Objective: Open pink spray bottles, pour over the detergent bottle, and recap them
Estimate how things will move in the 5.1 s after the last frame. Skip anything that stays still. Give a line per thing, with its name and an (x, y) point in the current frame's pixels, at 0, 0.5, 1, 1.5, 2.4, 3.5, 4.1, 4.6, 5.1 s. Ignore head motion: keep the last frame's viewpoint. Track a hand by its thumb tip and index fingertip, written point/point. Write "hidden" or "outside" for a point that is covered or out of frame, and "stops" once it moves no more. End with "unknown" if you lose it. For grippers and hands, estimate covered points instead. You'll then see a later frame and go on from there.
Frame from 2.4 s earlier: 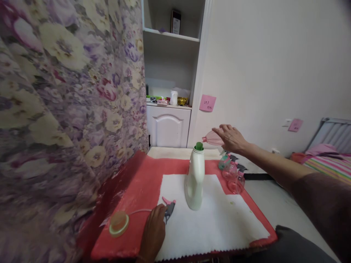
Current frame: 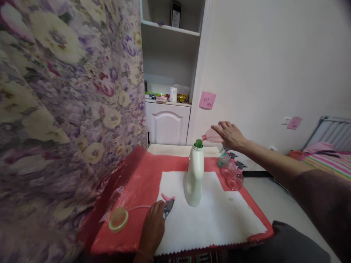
right hand: (224, 138)/(212, 127) (225, 137)/(213, 126) (225, 136)/(213, 125) (225, 135)/(212, 125) (225, 134)/(211, 125) (224, 134)/(210, 126) (224, 132)/(210, 125) (225, 131)/(211, 124) (221, 131)/(208, 126)

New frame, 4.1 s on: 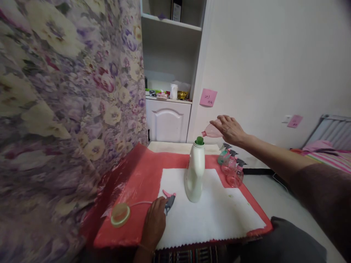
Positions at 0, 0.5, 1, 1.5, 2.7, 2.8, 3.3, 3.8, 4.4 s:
clear pink bottle: (214, 131) (215, 130) (213, 130) (211, 131) (210, 137) (210, 137) (216, 143) (218, 205) (220, 204)
gray and pink spray head: (169, 202) (170, 201) (170, 201) (170, 201) (170, 201) (170, 202) (168, 203) (167, 201) (189, 182)
left hand: (159, 213)/(168, 201) (159, 212)/(167, 200) (159, 213)/(167, 201) (159, 213)/(168, 201) (160, 212)/(167, 201) (160, 213)/(168, 201) (157, 214)/(166, 200) (158, 210)/(166, 200) (188, 191)/(186, 185)
right hand: (225, 129)/(211, 122) (226, 128)/(212, 121) (223, 128)/(209, 123) (219, 128)/(207, 124) (214, 134)/(206, 132) (217, 136)/(206, 132) (220, 151)/(216, 135) (217, 215)/(218, 192) (221, 219)/(222, 193)

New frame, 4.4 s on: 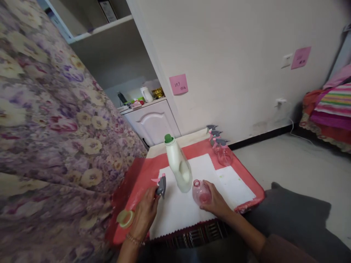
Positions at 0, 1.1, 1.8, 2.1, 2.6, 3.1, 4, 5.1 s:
clear pink bottle: (202, 193) (201, 194) (202, 195) (202, 195) (201, 196) (204, 198) (196, 203) (195, 202)
gray and pink spray head: (161, 186) (160, 171) (188, 181) (189, 180) (188, 181) (193, 182) stops
left hand: (158, 195)/(160, 189) (174, 176)/(167, 170) (197, 184)/(191, 183) (198, 185)/(193, 183) (195, 189)/(192, 185) (197, 189)/(195, 184) (198, 196)/(192, 185) (193, 186)/(194, 186)
right hand: (203, 207)/(204, 182) (201, 210)/(203, 182) (200, 210)/(201, 182) (201, 211)/(200, 182) (200, 213)/(200, 184) (203, 212)/(200, 185) (194, 193)/(192, 189) (193, 190)/(194, 185)

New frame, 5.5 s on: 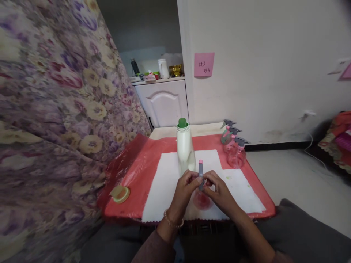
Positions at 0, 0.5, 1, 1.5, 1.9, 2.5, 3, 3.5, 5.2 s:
clear pink bottle: (202, 199) (204, 199) (201, 201) (203, 199) (207, 195) (208, 195) (206, 196) (207, 208) (148, 143)
gray and pink spray head: (201, 175) (204, 175) (200, 177) (203, 175) (211, 170) (212, 171) (208, 174) (209, 188) (142, 132)
left hand: (202, 178)/(201, 179) (203, 179)/(203, 181) (204, 181)/(202, 183) (203, 180)/(202, 182) (203, 179)/(203, 181) (203, 179)/(202, 181) (200, 181)/(201, 178) (208, 208)/(203, 184) (153, 148)/(142, 145)
right hand: (201, 185)/(199, 182) (200, 184)/(201, 182) (202, 184)/(204, 180) (200, 186)/(198, 180) (199, 184)/(200, 180) (200, 185)/(200, 178) (200, 193)/(202, 174) (204, 207)/(205, 186) unknown

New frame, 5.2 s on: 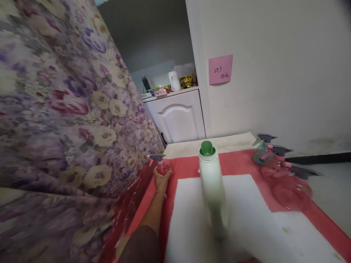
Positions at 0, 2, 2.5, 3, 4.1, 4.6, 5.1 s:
pink spray bottle with gray trigger: (292, 191) (291, 185) (291, 183) (298, 220) outside outside outside

